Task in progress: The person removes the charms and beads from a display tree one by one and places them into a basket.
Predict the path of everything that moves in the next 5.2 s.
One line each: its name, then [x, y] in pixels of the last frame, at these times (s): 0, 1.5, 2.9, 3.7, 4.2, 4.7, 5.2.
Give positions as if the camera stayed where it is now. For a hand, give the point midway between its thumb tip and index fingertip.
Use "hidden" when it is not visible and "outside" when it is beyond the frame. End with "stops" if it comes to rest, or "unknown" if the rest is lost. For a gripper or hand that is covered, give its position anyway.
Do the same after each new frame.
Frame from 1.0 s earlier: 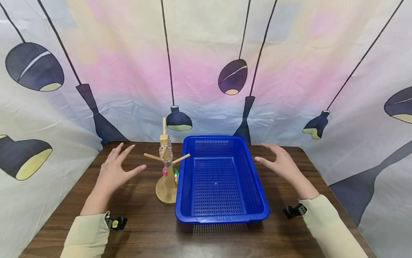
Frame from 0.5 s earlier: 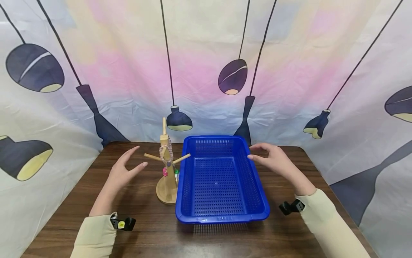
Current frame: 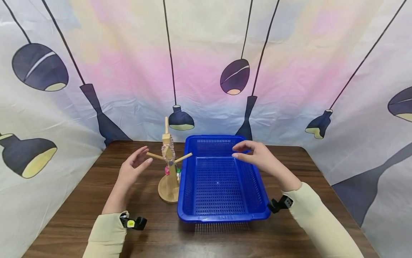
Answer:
right hand: [229, 153] [175, 148] [164, 148] [163, 148] [163, 150] stops

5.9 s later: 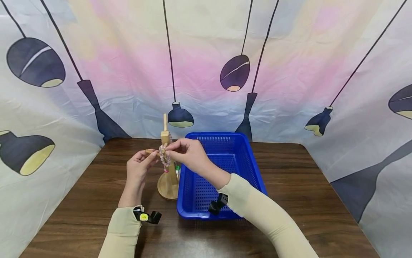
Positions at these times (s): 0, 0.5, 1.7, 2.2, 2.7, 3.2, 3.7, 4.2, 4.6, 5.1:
pale bead bracelet with silver charm: [164, 156] [164, 157] [172, 170] [185, 173] [190, 174] [195, 174] stops
right hand: [161, 152] [160, 153] [168, 164] [179, 166] [185, 167] [190, 169] [192, 171] [192, 172] [193, 170] [193, 168]

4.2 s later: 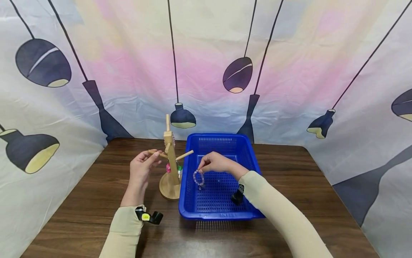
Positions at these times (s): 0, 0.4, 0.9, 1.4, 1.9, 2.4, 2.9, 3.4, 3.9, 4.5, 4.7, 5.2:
pale bead bracelet with silver charm: [199, 178] [199, 177] [199, 175] [201, 173] [204, 172] stops
right hand: [194, 173] [195, 171] [195, 169] [197, 167] [200, 166] [202, 166] [203, 167] [202, 169] [202, 160] [200, 143] [196, 144] [189, 148]

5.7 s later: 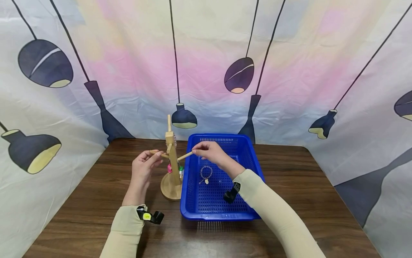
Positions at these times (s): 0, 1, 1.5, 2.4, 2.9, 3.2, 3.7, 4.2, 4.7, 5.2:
left hand: [153, 152] [152, 149] [156, 146] [160, 146] [160, 147] [161, 146] [164, 146] [163, 146] [154, 142] [147, 140]
right hand: [187, 152] [186, 159] [181, 165] [174, 171] [171, 173] [168, 174] stops

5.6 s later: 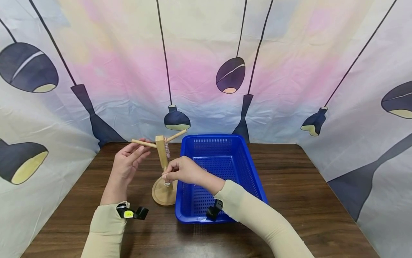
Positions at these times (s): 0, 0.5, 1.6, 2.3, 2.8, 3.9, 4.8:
right hand: [158, 179] [158, 178] [158, 178] [165, 167] [164, 170] [163, 168] [162, 172]

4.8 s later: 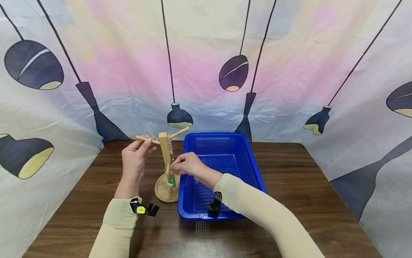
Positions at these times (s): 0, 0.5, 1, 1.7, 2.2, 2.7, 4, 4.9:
green charm keyring: [171, 179] [172, 181] [170, 183] [169, 186] [170, 186] [173, 179] [194, 171] [197, 177]
right hand: [165, 169] [166, 171] [165, 173] [165, 175] [166, 175] [170, 168] [190, 162] [193, 169]

